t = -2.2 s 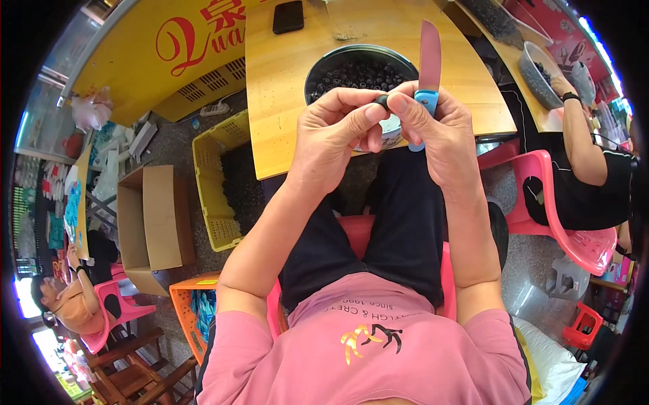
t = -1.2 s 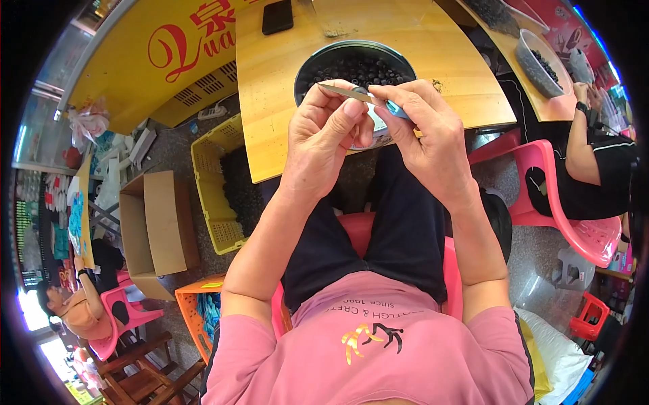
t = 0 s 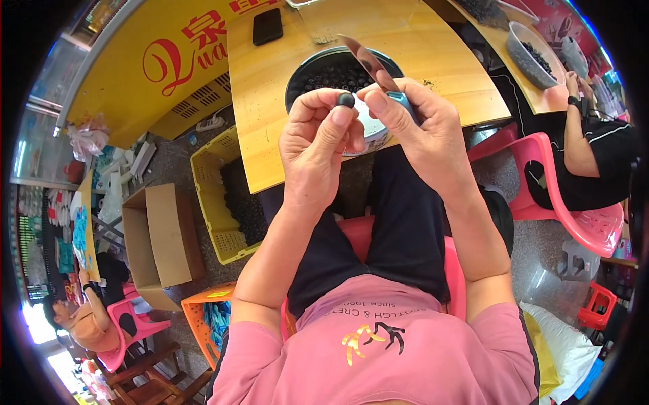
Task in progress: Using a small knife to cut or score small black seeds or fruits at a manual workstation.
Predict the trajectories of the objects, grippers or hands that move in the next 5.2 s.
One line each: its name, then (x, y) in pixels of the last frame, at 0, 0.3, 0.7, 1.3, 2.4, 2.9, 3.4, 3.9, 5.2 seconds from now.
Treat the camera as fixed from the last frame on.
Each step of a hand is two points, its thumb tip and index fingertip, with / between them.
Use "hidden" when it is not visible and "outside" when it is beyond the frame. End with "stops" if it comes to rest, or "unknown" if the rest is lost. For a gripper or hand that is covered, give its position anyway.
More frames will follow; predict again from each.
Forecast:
small knife with blue handle: (390, 89) (392, 87) (416, 79) (458, 81) (478, 116) (456, 127) (433, 108) (404, 109) (420, 24)
small round black piece: (346, 100) (354, 103) (296, 111) hidden hidden hidden hidden hidden hidden
left hand: (341, 111)/(341, 97) (353, 117)/(349, 99) (293, 123)/(286, 109) (340, 102)/(343, 93) (366, 103)/(366, 97) (366, 124)/(362, 111) (356, 123)/(360, 108) (363, 118)/(369, 114) (362, 32)/(366, 27)
right hand: (376, 102)/(370, 94) (373, 100)/(364, 99) (396, 88)/(388, 88) (436, 81)/(428, 82) (462, 115)/(457, 132) (442, 133)/(440, 142) (417, 118)/(419, 126) (389, 120)/(393, 126) (394, 28)/(379, 22)

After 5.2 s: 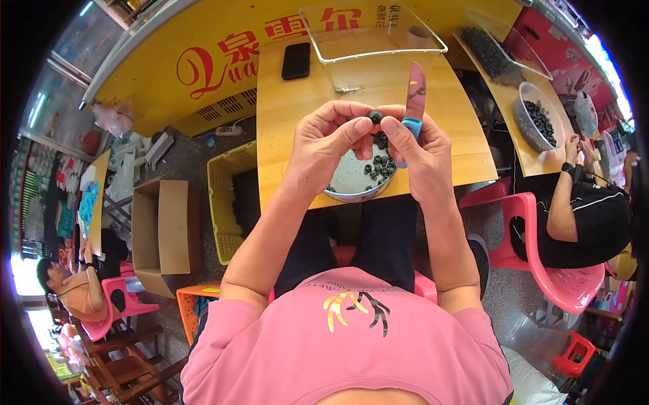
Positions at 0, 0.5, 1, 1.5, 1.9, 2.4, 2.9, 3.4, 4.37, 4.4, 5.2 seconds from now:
small knife with blue handle: (413, 116) (395, 109) (377, 112) (358, 137) (362, 138) (382, 123) (372, 132) (358, 149) (387, 134) (397, 137) (427, 146)
small round black piece: (375, 117) (361, 122) (347, 129) (344, 127) (347, 129) (342, 134) (343, 146) (340, 148) (297, 144) (282, 147) hidden
left hand: (365, 120)/(370, 112) (354, 127)/(356, 117) (344, 138)/(348, 127) (339, 134)/(343, 128) (343, 137)/(344, 126) (339, 142)/(342, 132) (340, 154)/(342, 141) (337, 154)/(338, 148) (295, 154)/(292, 144) (282, 156)/(277, 145) (364, 168)/(368, 160)
right hand: (390, 120)/(382, 109) (373, 117)/(368, 116) (358, 122)/(352, 120) (363, 148)/(362, 132) (370, 148)/(366, 128) (376, 138)/(376, 124) (354, 139)/(350, 144) (366, 157)/(361, 140) (384, 146)/(383, 133) (391, 143)/(390, 131) (422, 151)/(423, 140)

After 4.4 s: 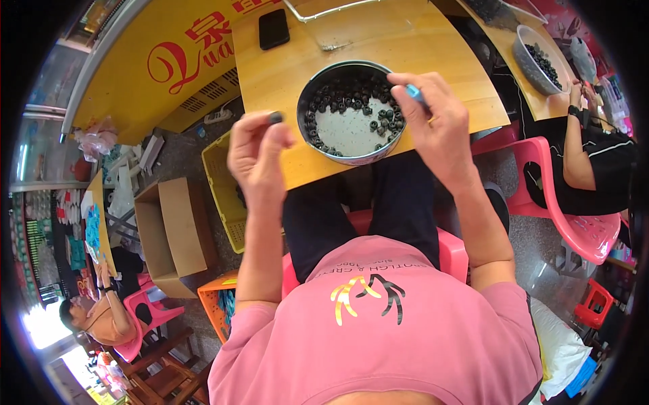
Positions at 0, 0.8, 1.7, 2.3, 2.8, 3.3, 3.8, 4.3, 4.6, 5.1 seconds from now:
small knife with blue handle: (405, 87) (439, 94) (408, 86) (388, 87) (417, 86) (454, 102) (430, 105) (395, 91) (388, 92) (386, 97)
small round black piece: hidden hidden (371, 97) (353, 106) (254, 119) hidden hidden hidden hidden hidden
small round black piece: hidden hidden hidden hidden hidden hidden (377, 113) (360, 102) (357, 107) (354, 114)
left hand: (276, 129)/(269, 118) (368, 127)/(372, 118) (368, 108)/(371, 92) (356, 118)/(354, 101) (259, 130)/(250, 120) (345, 125)/(349, 116) (379, 122)/(376, 112) (363, 111)/(357, 98) (363, 118)/(357, 100) (356, 122)/(350, 109)
right hand: (399, 94)/(396, 81) (434, 100)/(433, 88) (382, 99)/(378, 91) (363, 101)/(362, 99) (397, 96)/(390, 98) (441, 106)/(434, 104) (414, 112)/(411, 107) (373, 101)/(368, 100) (368, 102)/(367, 104) (362, 107)/(361, 110)

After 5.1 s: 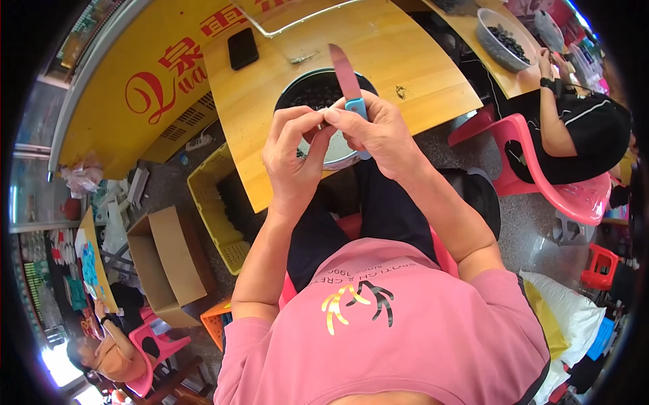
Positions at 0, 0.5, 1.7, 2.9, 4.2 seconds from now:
small knife with blue handle: (354, 98) (378, 92) (400, 102) (350, 100) (359, 104)
small round black piece: (327, 119) (266, 142) hidden hidden hidden
small round black piece: hidden hidden (358, 103) (317, 120) (323, 122)
left hand: (329, 128)/(322, 115) (272, 152)/(260, 139) (358, 117)/(355, 98) (317, 131)/(316, 116) (322, 134)/(317, 117)
right hand: (332, 111)/(333, 114) (362, 100)/(355, 110) (385, 106)/(378, 112) (332, 113)/(326, 115) (339, 119)/(335, 119)

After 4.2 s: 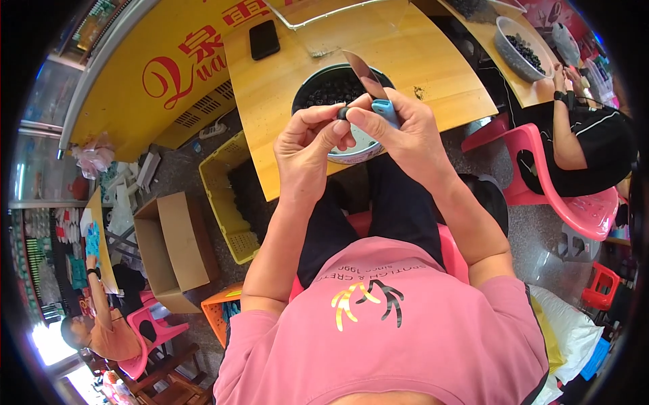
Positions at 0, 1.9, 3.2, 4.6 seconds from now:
small knife with blue handle: (380, 98) (461, 100) (386, 92) (368, 110)
left hand: (342, 125)/(337, 108) (377, 112)/(372, 105) (364, 126)/(355, 112) (350, 118)/(346, 108)
right hand: (360, 111)/(355, 112) (455, 105)/(441, 100) (368, 104)/(364, 107) (379, 113)/(371, 96)

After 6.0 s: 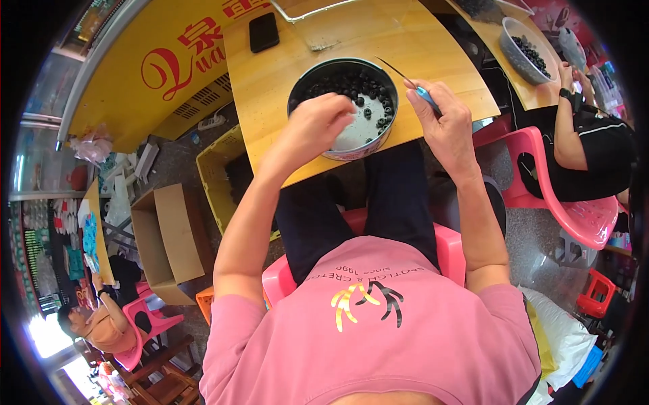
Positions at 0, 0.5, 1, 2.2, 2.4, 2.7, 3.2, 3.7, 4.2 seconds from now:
small knife with blue handle: (415, 87) (412, 96) (380, 89) (359, 86) (358, 86) (351, 97) (354, 112) (358, 101) (363, 94)
small round black piece: hidden (376, 98) (352, 105) (331, 109) (334, 112) (331, 108) (335, 107) (339, 121) (341, 119)
left hand: (347, 119)/(346, 111) (375, 113)/(375, 90) (356, 119)/(352, 94) (335, 121)/(335, 105) (336, 122)/(336, 108) (333, 119)/(335, 107) (335, 118)/(337, 107) (339, 128)/(342, 119) (341, 129)/(344, 116)
right hand: (414, 95)/(415, 85) (405, 101)/(395, 97) (368, 100)/(357, 104) (343, 107)/(341, 105) (344, 107)/(344, 107) (353, 112)/(354, 102) (365, 117)/(361, 100) (372, 106)/(370, 92) (348, 113)/(343, 111)

